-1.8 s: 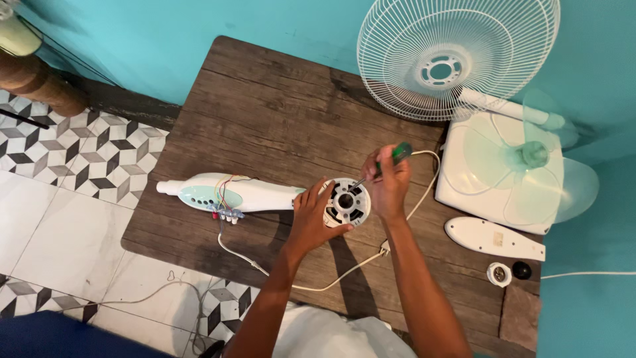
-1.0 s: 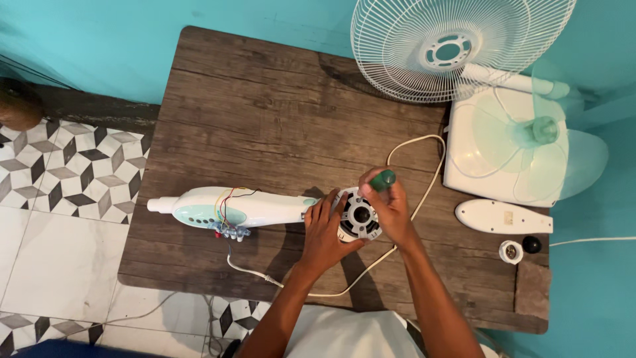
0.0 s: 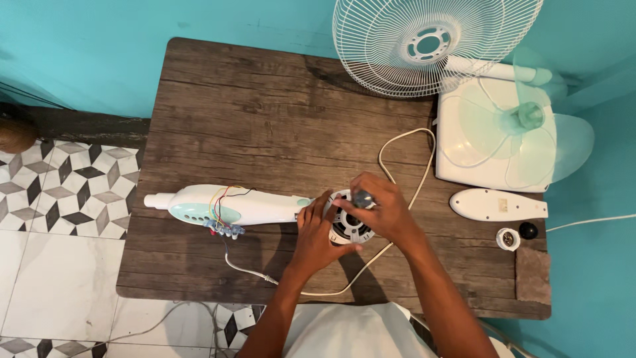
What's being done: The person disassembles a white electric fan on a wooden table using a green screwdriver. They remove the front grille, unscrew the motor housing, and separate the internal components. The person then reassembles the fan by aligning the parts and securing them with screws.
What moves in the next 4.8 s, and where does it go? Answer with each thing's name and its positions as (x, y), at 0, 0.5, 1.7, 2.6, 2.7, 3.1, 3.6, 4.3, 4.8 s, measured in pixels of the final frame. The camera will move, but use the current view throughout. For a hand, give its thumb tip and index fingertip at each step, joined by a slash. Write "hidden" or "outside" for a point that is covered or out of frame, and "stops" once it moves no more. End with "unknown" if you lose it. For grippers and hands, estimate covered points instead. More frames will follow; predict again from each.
green-handled screwdriver: (361, 201) (359, 197) (361, 186) (360, 187) (357, 196) (361, 193) (363, 190) (355, 190) (365, 196)
left hand: (362, 249)/(336, 197) (350, 206)/(352, 199) (364, 198)/(361, 162) (369, 193)/(363, 167) (368, 200)/(351, 181) (371, 200)/(363, 179) (373, 198)/(365, 179) (372, 188)/(353, 181) (379, 199)/(358, 184)
right hand: (338, 205)/(357, 198) (343, 206)/(353, 196) (357, 194)/(350, 189) (349, 212)/(355, 190) (349, 211)/(348, 198) (352, 204)/(350, 186) (351, 202)/(349, 197) (352, 204)/(351, 199) (354, 205)/(354, 199)

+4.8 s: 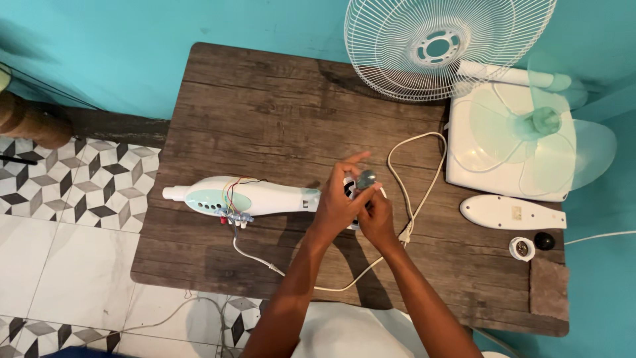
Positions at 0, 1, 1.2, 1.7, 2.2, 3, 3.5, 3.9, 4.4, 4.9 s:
green-handled screwdriver: (364, 183) (368, 173) (357, 181) (360, 180) (364, 185) (358, 187) (366, 194) (366, 173) (363, 170) (359, 182)
white fan body with motor housing: (277, 198) (278, 196) (278, 197) (281, 198) (286, 199) (298, 202) (295, 198) (287, 199) stops
left hand: (377, 187)/(357, 171) (374, 183)/(367, 164) (374, 187)/(355, 175) (371, 185)/(352, 176) (373, 194)/(359, 178) (377, 185)/(367, 178) (383, 190)/(364, 179) (373, 182)/(366, 162) (371, 179)/(367, 156) (371, 189)/(364, 163)
right hand: (357, 198)/(357, 191) (354, 194)/(354, 187) (355, 197)/(355, 191) (355, 196)/(359, 176) (357, 202)/(373, 177) (359, 204)/(367, 178) (361, 197)/(364, 180) (358, 196)/(363, 178) (356, 200)/(366, 178) (356, 204)/(371, 179)

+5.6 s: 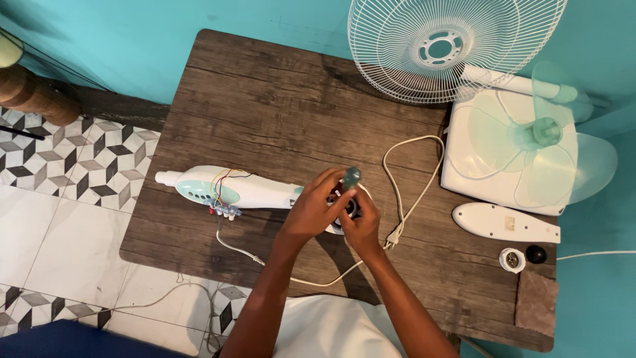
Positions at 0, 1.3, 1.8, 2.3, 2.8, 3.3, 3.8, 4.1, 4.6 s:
green-handled screwdriver: (349, 181) (342, 183) (333, 191) (295, 196) (308, 220) (323, 221) (342, 212) (352, 214) (335, 213)
left hand: (356, 192)/(351, 170) (354, 193)/(349, 177) (357, 190)/(340, 185) (314, 192)/(308, 190) (326, 217)/(320, 214) (343, 223)/(333, 214) (353, 222)/(347, 207) (355, 226)/(351, 203) (353, 213)/(333, 202)
right hand: (339, 202)/(348, 183) (341, 203)/(350, 181) (338, 202)/(346, 181) (343, 200)/(338, 193) (348, 224)/(341, 182) (346, 226)/(347, 181) (339, 227)/(346, 182) (341, 225)/(344, 183) (335, 239)/(343, 183)

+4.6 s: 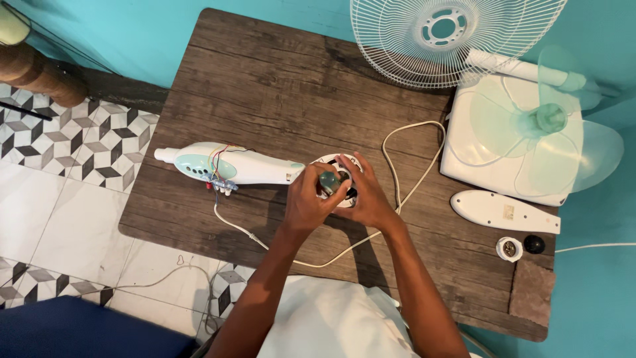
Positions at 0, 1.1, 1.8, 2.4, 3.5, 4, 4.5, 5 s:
green-handled screwdriver: (330, 184) (345, 180) (338, 177) (344, 180) (349, 179) (343, 176) (348, 177) (346, 184)
left hand: (348, 184)/(329, 173) (357, 182)/(338, 165) (357, 181)/(341, 155) (364, 182)/(352, 161) (355, 186)/(354, 158) (353, 185)/(349, 156) (357, 189)/(352, 161) (355, 192)/(353, 163)
right hand: (331, 213)/(339, 157) (336, 207)/(339, 167) (338, 208)/(340, 162) (335, 211)/(339, 165) (340, 204)/(340, 164) stops

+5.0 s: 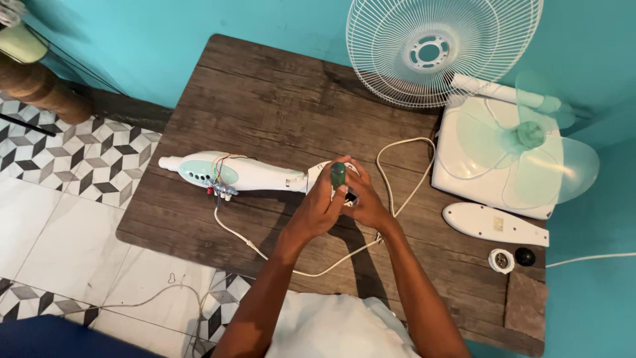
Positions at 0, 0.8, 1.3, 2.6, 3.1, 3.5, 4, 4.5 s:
green-handled screwdriver: (338, 178) (334, 182) (335, 185) (343, 179) (343, 177) (337, 173) (354, 174) (351, 164)
left hand: (346, 186)/(344, 159) (349, 184)/(334, 170) (351, 186)/(334, 173) (359, 190)/(340, 176) (351, 188)/(342, 167) (347, 181)/(341, 152) (358, 188)/(351, 166) (358, 177)/(350, 158)
right hand: (335, 208)/(333, 172) (334, 209)/(333, 173) (333, 209)/(334, 171) (342, 195)/(343, 161) (345, 192)/(344, 158) (341, 195)/(344, 157) (339, 210)/(346, 161) (335, 215)/(363, 153)

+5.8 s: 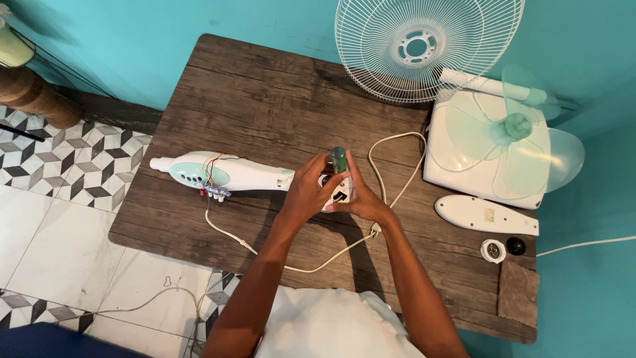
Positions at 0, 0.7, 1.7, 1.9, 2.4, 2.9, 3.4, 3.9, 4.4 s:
green-handled screwdriver: (339, 162) (343, 165) (351, 159) (345, 159) (346, 161) (350, 162) (355, 160) (339, 156) (341, 161)
left hand: (347, 174)/(340, 157) (352, 178)/(354, 162) (360, 169)/(349, 149) (360, 164)/(344, 153) (361, 165)/(343, 152) (359, 170)/(346, 151) (360, 168)/(357, 148) (354, 163)/(343, 140) (362, 160)/(349, 150)
right hand: (328, 211)/(349, 151) (329, 210)/(345, 156) (330, 210)/(347, 158) (330, 209)/(345, 157) (329, 210)/(344, 159) (329, 207)/(338, 162) (332, 206)/(341, 161) stops

